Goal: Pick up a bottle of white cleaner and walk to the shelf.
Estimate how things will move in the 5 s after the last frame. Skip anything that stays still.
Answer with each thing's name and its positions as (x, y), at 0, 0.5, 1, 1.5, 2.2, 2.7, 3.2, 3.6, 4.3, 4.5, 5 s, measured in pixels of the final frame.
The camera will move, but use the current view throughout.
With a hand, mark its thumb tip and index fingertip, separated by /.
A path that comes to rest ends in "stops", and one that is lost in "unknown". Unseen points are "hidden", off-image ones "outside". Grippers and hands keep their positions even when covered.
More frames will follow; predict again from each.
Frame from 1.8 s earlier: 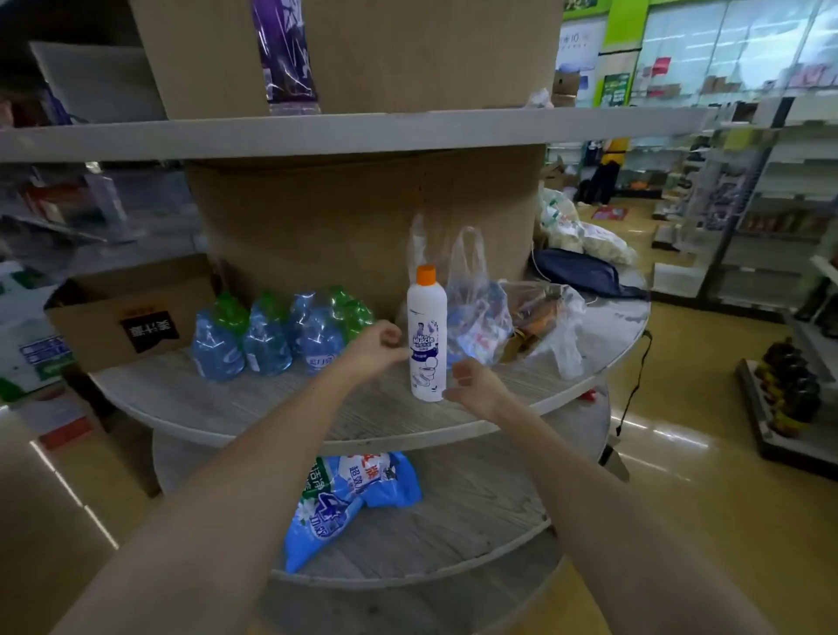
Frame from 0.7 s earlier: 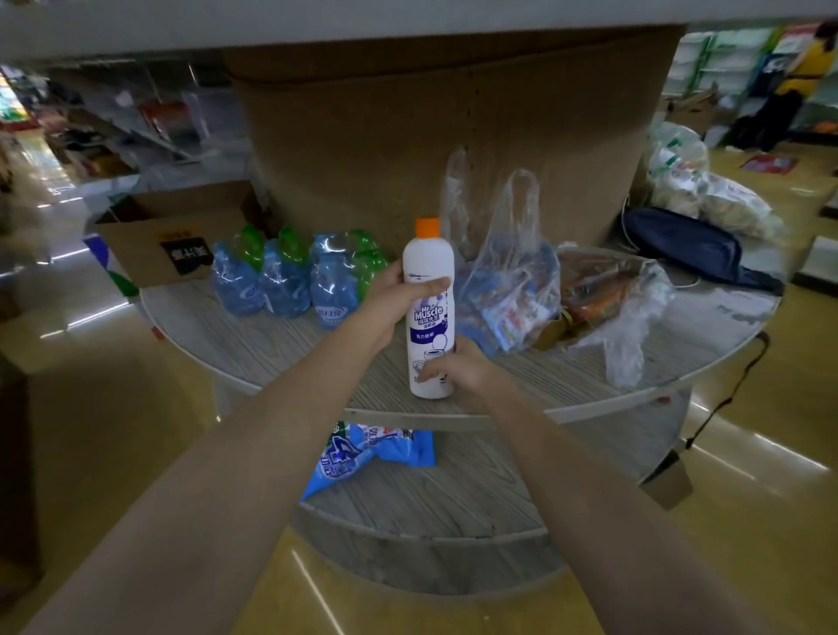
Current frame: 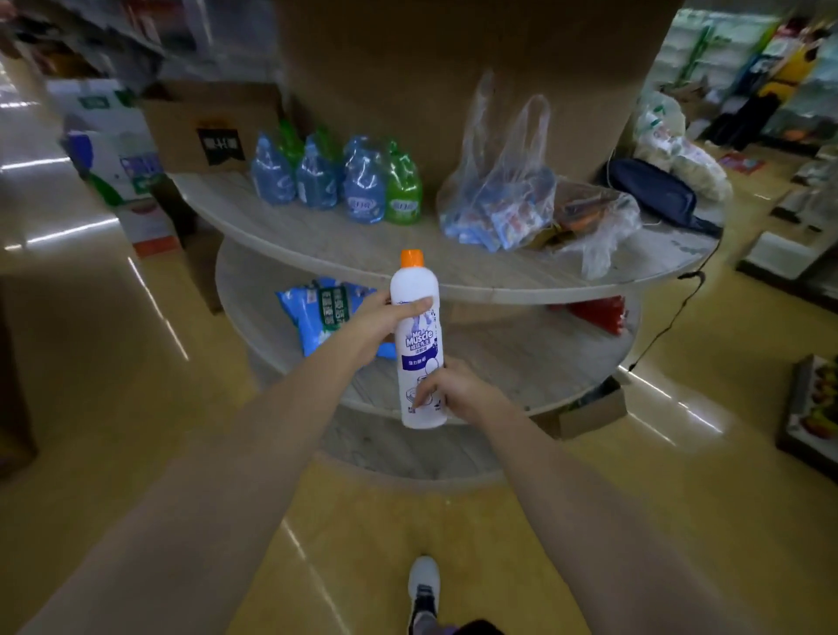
white cleaner bottle with orange cap: (418, 342) (382, 469) (343, 630) outside hidden hidden hidden hidden hidden hidden hidden
left hand: (431, 304)/(421, 299) (386, 429)/(372, 421) (320, 587)/(302, 591) outside unknown
right hand: (417, 408)/(404, 380) (398, 534)/(375, 514) outside outside unknown

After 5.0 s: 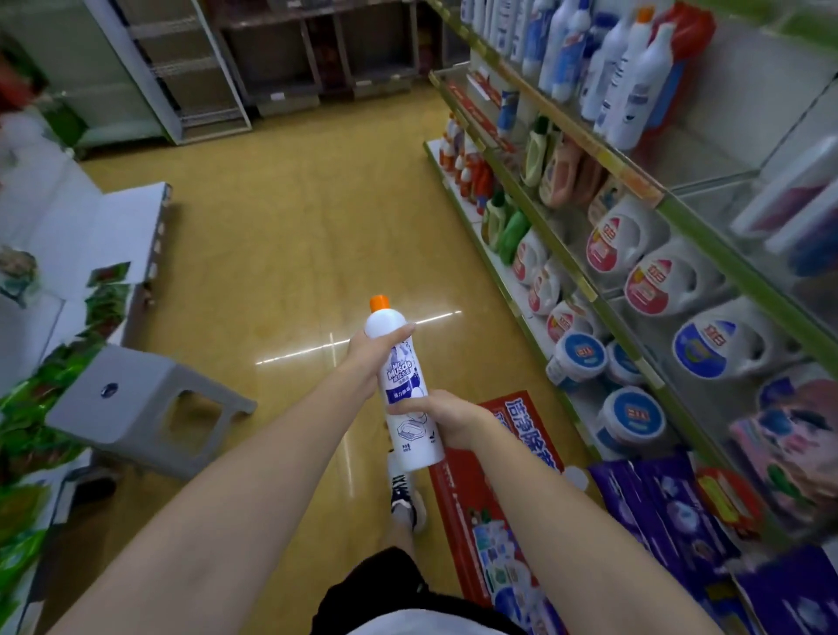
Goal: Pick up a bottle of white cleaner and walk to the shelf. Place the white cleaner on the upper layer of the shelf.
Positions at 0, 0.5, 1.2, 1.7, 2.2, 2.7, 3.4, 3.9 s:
white cleaner bottle with orange cap: (402, 385) (398, 225) (388, 98) (401, 31) outside outside outside outside
left hand: (419, 329)/(397, 336) (417, 182)/(407, 198) (409, 68)/(402, 79) (418, 2)/(416, 11) outside outside outside outside
right hand: (389, 418)/(389, 412) (383, 245)/(389, 252) (374, 117)/(377, 120) (388, 50)/(395, 55) outside outside outside outside

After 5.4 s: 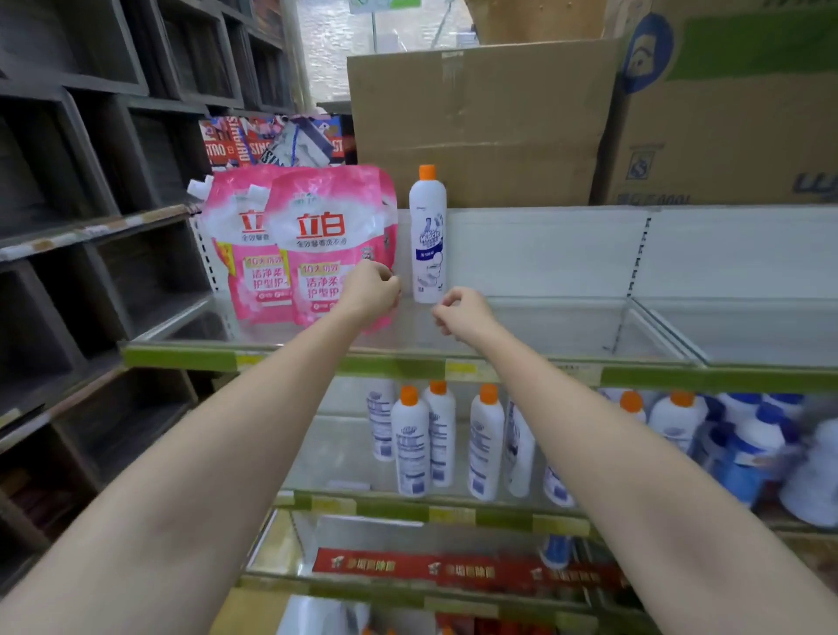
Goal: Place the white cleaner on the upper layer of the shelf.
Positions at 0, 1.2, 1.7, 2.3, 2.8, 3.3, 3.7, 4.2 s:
white cleaner bottle with orange cap: (411, 443) (411, 441) (410, 440) (392, 443) (348, 475) (308, 539) (301, 556) (306, 528)
left hand: (389, 283)/(394, 300) (408, 431)/(395, 411) (423, 432)/(413, 410) (404, 413)/(392, 399) (361, 423)/(350, 426) (328, 447)/(332, 456) (323, 483)/(310, 477) (324, 458)/(308, 453)
right hand: (435, 313)/(439, 314) (423, 462)/(430, 450) (414, 469)/(420, 446) (378, 488)/(392, 463) (324, 528)/(341, 511) (266, 599)/(308, 586) (269, 623)/(292, 588) (280, 593)/(304, 552)

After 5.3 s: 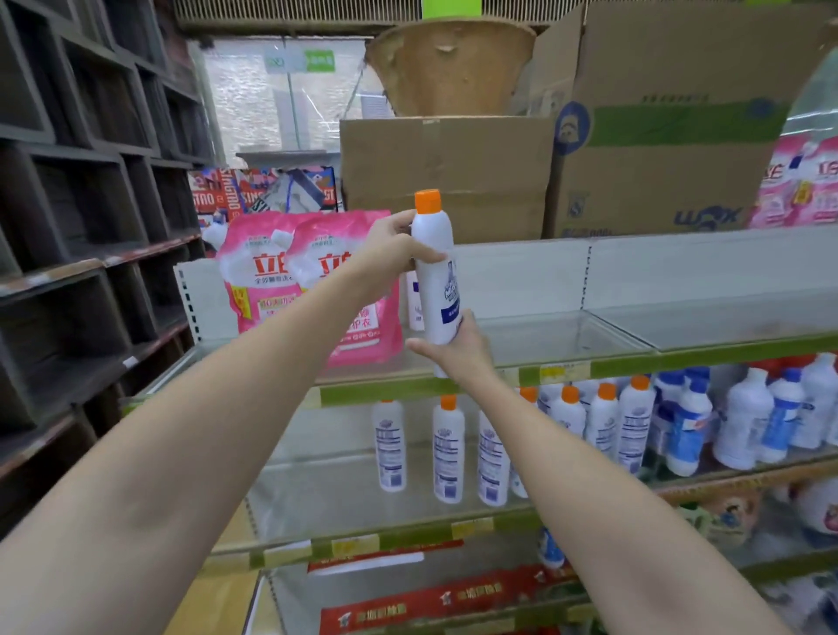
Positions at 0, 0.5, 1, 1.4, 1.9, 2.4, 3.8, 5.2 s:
white cleaner bottle with orange cap: (492, 456) (492, 456) (492, 456) (492, 456) (492, 456) (492, 456) (496, 446) (477, 494)
left hand: (441, 264)/(439, 234) (436, 260)/(434, 236) (431, 249)/(419, 235) (429, 249)/(416, 238) (423, 264)/(418, 267) (402, 330)/(391, 344) (484, 435)/(480, 421) (503, 462)/(474, 443)
right hand: (406, 342)/(445, 327) (406, 333)/(441, 320) (406, 323)/(440, 306) (408, 319)/(441, 305) (441, 324)/(445, 319) (439, 342)/(445, 344) (503, 473)/(510, 453) (474, 541)/(474, 521)

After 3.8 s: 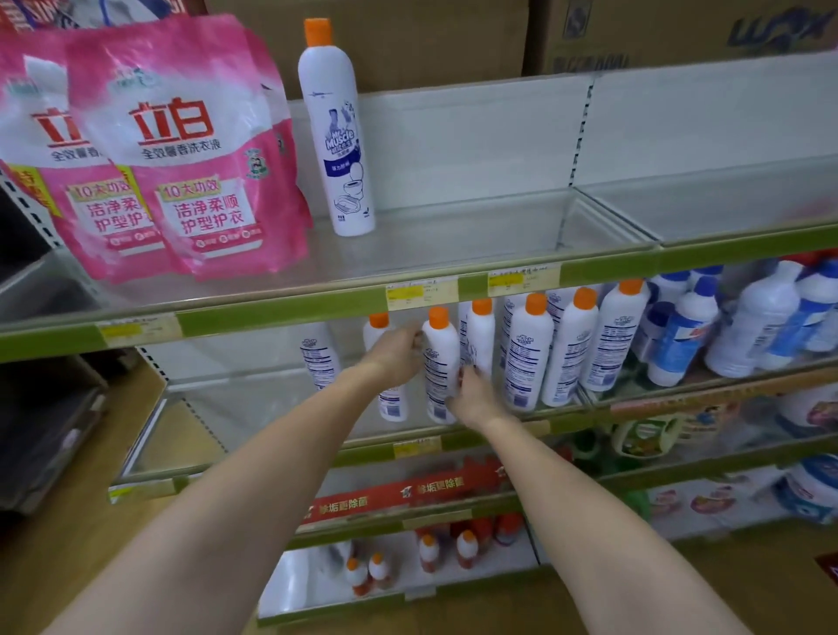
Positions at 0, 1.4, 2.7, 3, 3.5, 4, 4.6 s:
white cleaner bottle with orange cap: (441, 367) (405, 429) (229, 551) (208, 528) (168, 536) (211, 441) (281, 139)
left hand: (422, 357)/(420, 339) (432, 397)/(403, 371) (257, 472)/(209, 443) (218, 477)/(214, 446) (178, 459)/(194, 443) (221, 342)/(214, 348) outside/(275, 13)
right hand: (448, 396)/(460, 372) (398, 481)/(405, 454) (203, 624)/(242, 599) (185, 591)/(240, 553) (152, 621)/(192, 548) (176, 514)/(239, 445) (249, 216)/(298, 192)

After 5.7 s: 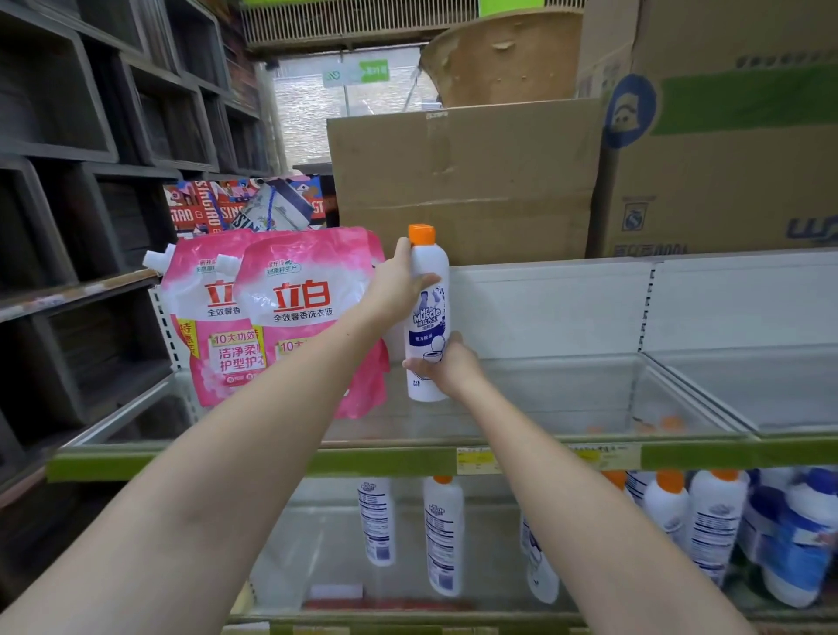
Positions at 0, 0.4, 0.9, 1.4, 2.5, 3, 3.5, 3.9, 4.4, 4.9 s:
white cleaner bottle with orange cap: (540, 560) (540, 560) (540, 560) (540, 560) (540, 560) (558, 526) (550, 529) (542, 544) (461, 623) outside
left hand: (436, 273)/(413, 257) (421, 287)/(404, 289) (393, 330)/(395, 336) (375, 479)/(366, 497) (543, 522)/(530, 520) (572, 501)/(556, 493) (557, 505)/(541, 485) (553, 513)/(529, 480) (499, 557)/(472, 522) (391, 580)/(375, 544)
right hand: (405, 362)/(440, 347) (409, 370)/(444, 358) (438, 400)/(440, 397) (440, 575)/(446, 576) (556, 583)/(560, 561) (543, 574)/(554, 552) (535, 570)/(549, 550) (518, 597)/(529, 548) outside outside

